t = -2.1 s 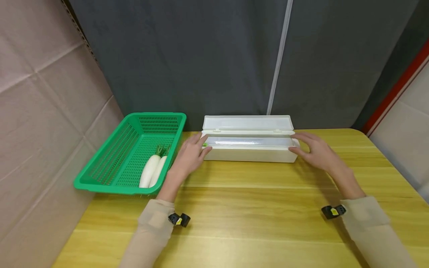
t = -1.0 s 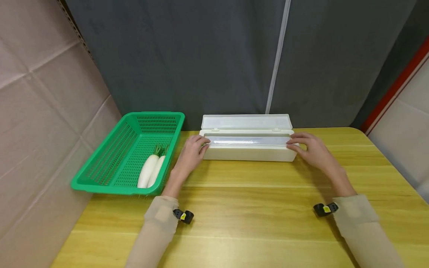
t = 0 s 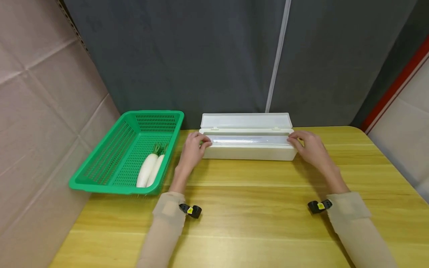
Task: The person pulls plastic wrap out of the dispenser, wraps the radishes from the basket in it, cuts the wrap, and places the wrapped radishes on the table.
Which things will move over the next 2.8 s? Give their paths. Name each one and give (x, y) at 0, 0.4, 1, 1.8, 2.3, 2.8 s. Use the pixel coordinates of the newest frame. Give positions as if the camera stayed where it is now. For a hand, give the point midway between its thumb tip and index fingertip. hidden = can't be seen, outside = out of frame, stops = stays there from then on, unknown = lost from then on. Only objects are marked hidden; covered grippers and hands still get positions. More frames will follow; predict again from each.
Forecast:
clear plastic wrap sheet: (249, 141) (249, 141) (248, 139) (249, 136) (249, 133) (249, 130)
left hand: (210, 143) (209, 141) (208, 134) (207, 128) (205, 122) (204, 117)
right hand: (291, 139) (292, 137) (292, 133) (291, 124) (294, 117) (298, 110)

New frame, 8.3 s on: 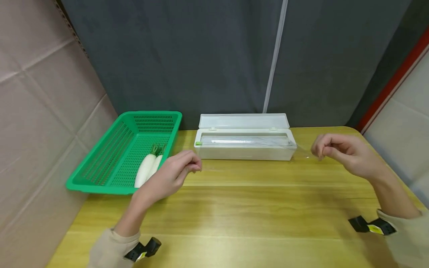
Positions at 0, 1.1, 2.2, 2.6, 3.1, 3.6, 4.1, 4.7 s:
clear plastic wrap sheet: (251, 153) (249, 169) (246, 174) stops
left hand: (198, 170) (204, 198) (204, 206) (205, 207) (205, 207) (204, 205) (202, 202) (202, 188)
right hand: (323, 154) (307, 192) (290, 205) (285, 201) (285, 201) (288, 200) stops

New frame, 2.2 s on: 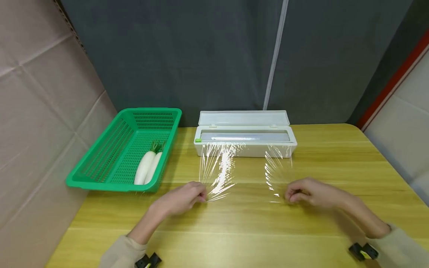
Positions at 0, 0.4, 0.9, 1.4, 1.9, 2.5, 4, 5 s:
left hand: (204, 203) (205, 204) (205, 204) (204, 203) (202, 200) (202, 186) (152, 150) (145, 150)

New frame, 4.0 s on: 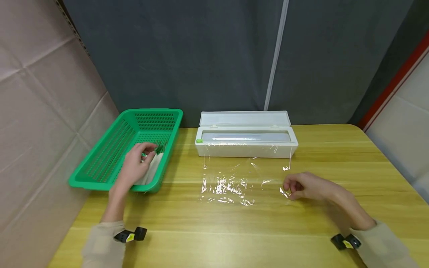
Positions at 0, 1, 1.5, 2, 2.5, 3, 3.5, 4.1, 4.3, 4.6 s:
white radish with green top: (147, 167) (147, 167) (147, 167) (146, 167) (144, 164) (143, 154) (145, 144) (159, 140) (165, 141) (175, 142)
left hand: (154, 151) (147, 151) (146, 157) (148, 170) (144, 161) (142, 148) (144, 136) (159, 132) (166, 133) (177, 137)

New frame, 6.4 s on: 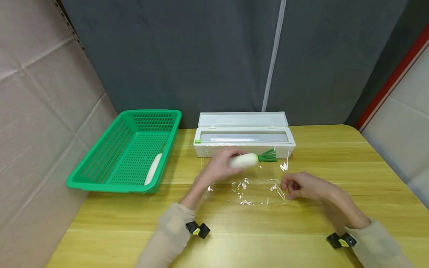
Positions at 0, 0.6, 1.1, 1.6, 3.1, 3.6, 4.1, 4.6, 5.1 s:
white radish with green top: (241, 161) (247, 168) stops
left hand: (244, 164) (251, 171) (250, 172) (250, 173) (219, 171) (209, 184) (204, 196) (202, 197) (201, 194)

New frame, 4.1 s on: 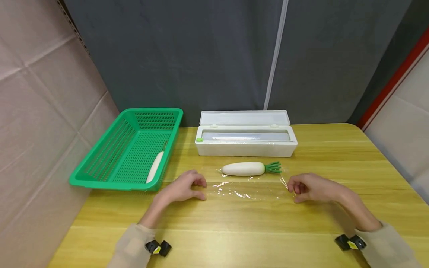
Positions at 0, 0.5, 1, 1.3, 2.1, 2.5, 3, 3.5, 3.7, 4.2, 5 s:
clear plastic wrap sheet: (247, 180) (247, 179) (247, 177) (247, 176) (247, 167) (247, 165) (247, 163) (247, 162) stops
left hand: (206, 194) (203, 195) (203, 192) (201, 189) (201, 170) (202, 163) (203, 158) (204, 155) stops
right hand: (293, 199) (294, 199) (294, 197) (297, 193) (299, 175) (298, 168) (296, 161) (294, 158) stops

